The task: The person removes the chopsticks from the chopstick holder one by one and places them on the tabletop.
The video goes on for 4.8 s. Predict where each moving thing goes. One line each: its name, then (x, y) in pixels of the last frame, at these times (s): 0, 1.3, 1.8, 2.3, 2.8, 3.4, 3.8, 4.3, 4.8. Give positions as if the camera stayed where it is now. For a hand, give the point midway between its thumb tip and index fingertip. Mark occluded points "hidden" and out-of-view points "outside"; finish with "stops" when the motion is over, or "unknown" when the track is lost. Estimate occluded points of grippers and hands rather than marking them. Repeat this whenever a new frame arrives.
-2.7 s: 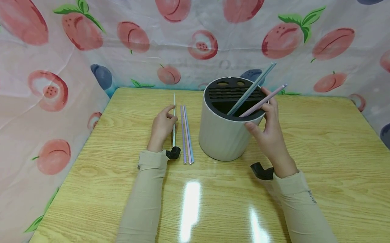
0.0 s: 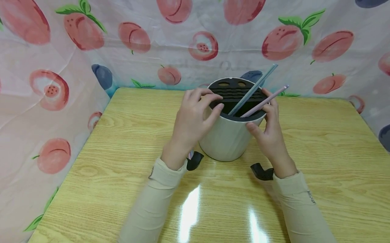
pink chopstick: (263, 103) (240, 94) (205, 83) (138, 70) (168, 77) (173, 105) (174, 122) (177, 132) (180, 136)
left hand: (223, 103) (237, 109) (216, 93) (157, 75) (175, 81) (177, 98) (176, 109) (177, 116) (181, 119)

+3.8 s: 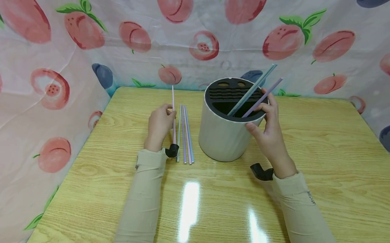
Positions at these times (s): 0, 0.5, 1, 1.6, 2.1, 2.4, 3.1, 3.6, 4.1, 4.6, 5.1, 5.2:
pink chopstick: (174, 122) (177, 132) (180, 135) stops
light green chopstick: (251, 90) (251, 90) (251, 90) (251, 90) (251, 90) (251, 90) (251, 90) (257, 97) (249, 93) (219, 85) (180, 76) (165, 73)
left hand: (176, 109) (178, 116) (181, 119) (192, 111) (204, 98) (210, 96) (245, 120) (245, 120) (242, 115) (225, 102) (192, 89) (179, 84)

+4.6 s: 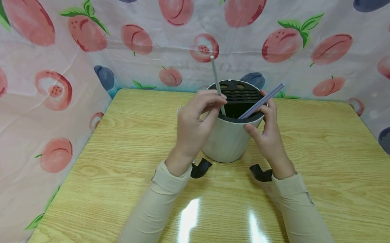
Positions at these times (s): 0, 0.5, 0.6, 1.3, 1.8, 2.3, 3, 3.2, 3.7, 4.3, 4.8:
light green chopstick: (218, 86) (180, 78) (166, 74) (158, 65) (174, 96) (174, 117) (179, 136) stops
left hand: (225, 103) (192, 90) (179, 85) (165, 71) (174, 86) (173, 102) (179, 120) (180, 121) (198, 108) (245, 104) (256, 113)

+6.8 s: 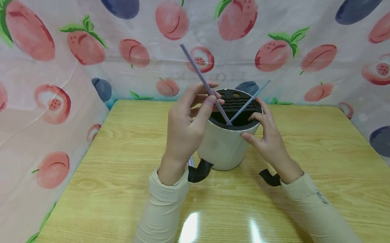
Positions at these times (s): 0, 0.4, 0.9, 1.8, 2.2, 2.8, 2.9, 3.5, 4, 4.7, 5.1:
purple chopstick: (207, 85) (163, 78) (159, 83) (180, 116) (180, 126) (179, 137) (180, 140) (180, 144) stops
left hand: (216, 93) (178, 81) (168, 82) (181, 104) (181, 111) (178, 120) (178, 122) (181, 124) (196, 108) (221, 104) (241, 109)

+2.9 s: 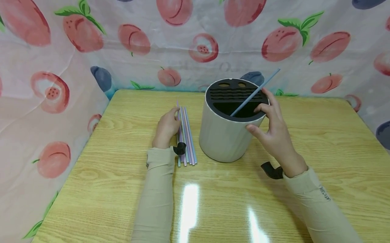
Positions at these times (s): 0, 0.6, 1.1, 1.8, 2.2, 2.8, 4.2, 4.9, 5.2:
blue chopstick: (255, 92) (255, 92) (255, 92) (255, 92) (255, 92) (263, 109) (165, 68) (182, 90) (182, 101)
left hand: (180, 114) (183, 116) (199, 100) (226, 97) (247, 103) (253, 117) (179, 69) (186, 81) (184, 88)

